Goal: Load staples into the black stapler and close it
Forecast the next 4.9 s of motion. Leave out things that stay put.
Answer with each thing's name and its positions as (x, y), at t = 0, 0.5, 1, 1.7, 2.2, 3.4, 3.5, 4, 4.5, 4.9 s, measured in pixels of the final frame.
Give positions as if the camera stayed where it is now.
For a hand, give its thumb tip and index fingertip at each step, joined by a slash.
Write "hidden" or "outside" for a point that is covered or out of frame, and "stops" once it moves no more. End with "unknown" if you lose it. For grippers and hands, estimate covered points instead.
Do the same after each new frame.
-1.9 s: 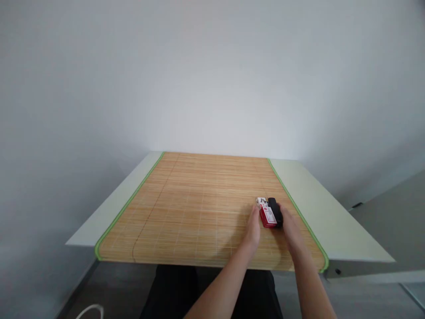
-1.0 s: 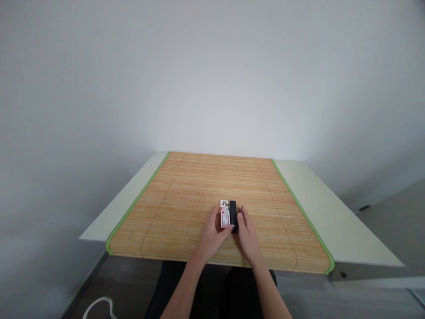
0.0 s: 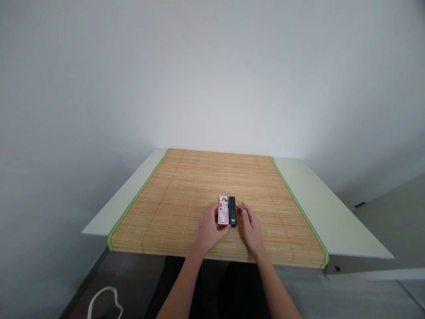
black stapler: (232, 211) (232, 211) (232, 211) (232, 211) (232, 211) (228, 205) (227, 205) (223, 204) (230, 208) (234, 208)
red and white staple box: (223, 216) (219, 217) (199, 206) (192, 218) stops
red and white staple box: hidden (224, 214) (205, 202) (200, 201) stops
small white box with black picture: (224, 201) (224, 201) (224, 201) (224, 201) (219, 193) (216, 191) stops
left hand: (227, 225)/(223, 206) (223, 225)/(222, 207) (204, 211)/(201, 198) (202, 217)/(193, 202) (221, 198)/(223, 190) (228, 227)/(226, 211) (229, 227)/(226, 210) (230, 226)/(226, 210) (230, 225)/(226, 208) (233, 228)/(225, 208)
right hand: (245, 212)/(242, 204) (245, 212)/(242, 204) (245, 212)/(242, 204) (242, 213)/(241, 204) (240, 213)/(240, 205) (232, 211)/(227, 201) (231, 211)/(226, 201) (220, 209)/(217, 201) (244, 200)/(243, 193) (264, 211)/(262, 204)

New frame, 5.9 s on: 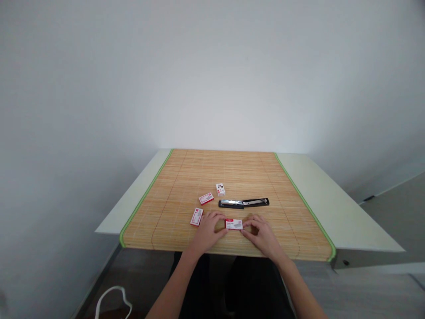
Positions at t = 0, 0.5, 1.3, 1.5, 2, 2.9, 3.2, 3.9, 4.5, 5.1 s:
left hand: (228, 230)/(229, 220) (227, 231)/(226, 222) (228, 224)/(227, 211) (228, 222)/(227, 207) (228, 221)/(227, 207) (226, 233)/(227, 221) (225, 233)/(227, 221) (224, 232)/(226, 221) (228, 231)/(228, 221) (233, 229)/(229, 210)
right hand: (244, 231)/(244, 229) (251, 230)/(247, 221) (242, 216)/(239, 208) (232, 208)/(231, 204) (229, 203)/(228, 202) (230, 226)/(229, 228) (232, 225)/(231, 229) (241, 226)/(238, 217) (245, 230)/(242, 223) (272, 209)/(276, 197)

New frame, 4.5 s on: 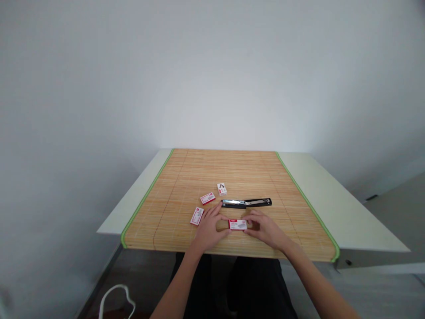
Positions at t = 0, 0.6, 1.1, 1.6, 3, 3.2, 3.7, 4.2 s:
black stapler: (240, 204) (240, 204) (237, 203) (234, 201) (239, 212) stops
red and white staple box: (238, 224) (238, 224) (238, 224) (238, 224) (231, 218) stops
left hand: (229, 231)/(229, 221) (235, 229)/(231, 210) (237, 233)/(232, 212) (234, 232)/(232, 216) (234, 229)/(234, 210) (235, 230)/(234, 210) (238, 232)/(236, 209) (192, 223)/(197, 204)
right hand: (247, 230)/(243, 223) (274, 209)/(279, 196) (251, 197)/(248, 189) (237, 204)/(231, 196) (242, 219)/(240, 217) (242, 219)/(240, 216) (243, 219)/(242, 214) (250, 216)/(247, 210)

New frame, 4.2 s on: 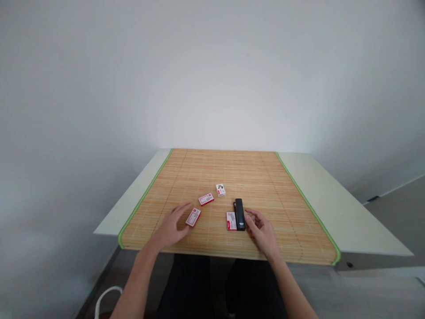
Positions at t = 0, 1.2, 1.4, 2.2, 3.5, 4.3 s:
black stapler: (239, 214) (240, 214) (239, 213) (239, 213) (240, 203) (242, 204)
red and white staple box: (193, 217) (231, 220) (231, 219) (231, 220) (231, 221) (224, 219)
left hand: (190, 225)/(196, 206) (234, 232)/(232, 211) (235, 232)/(232, 211) (236, 232)/(233, 211) (235, 223)/(234, 209) (230, 228)/(225, 211)
right hand: (249, 218)/(246, 212) (244, 220)/(244, 212) (243, 221)/(244, 212) (239, 221)/(242, 211) (239, 205)/(237, 198) (246, 208)/(243, 200)

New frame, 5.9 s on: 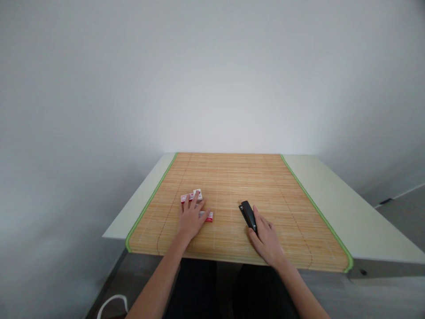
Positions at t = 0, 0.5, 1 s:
black stapler: (248, 215) (215, 208) (200, 202)
red and white staple box: (208, 216) (193, 207) (191, 206)
red and white staple box: (186, 198) (172, 198) hidden
small white box with black picture: (198, 194) (186, 193) (188, 194)
left hand: (208, 211)/(208, 200) (189, 201)/(188, 191) (186, 203)/(187, 195)
right hand: (252, 228)/(256, 208) (212, 224)/(220, 202) (194, 215)/(205, 195)

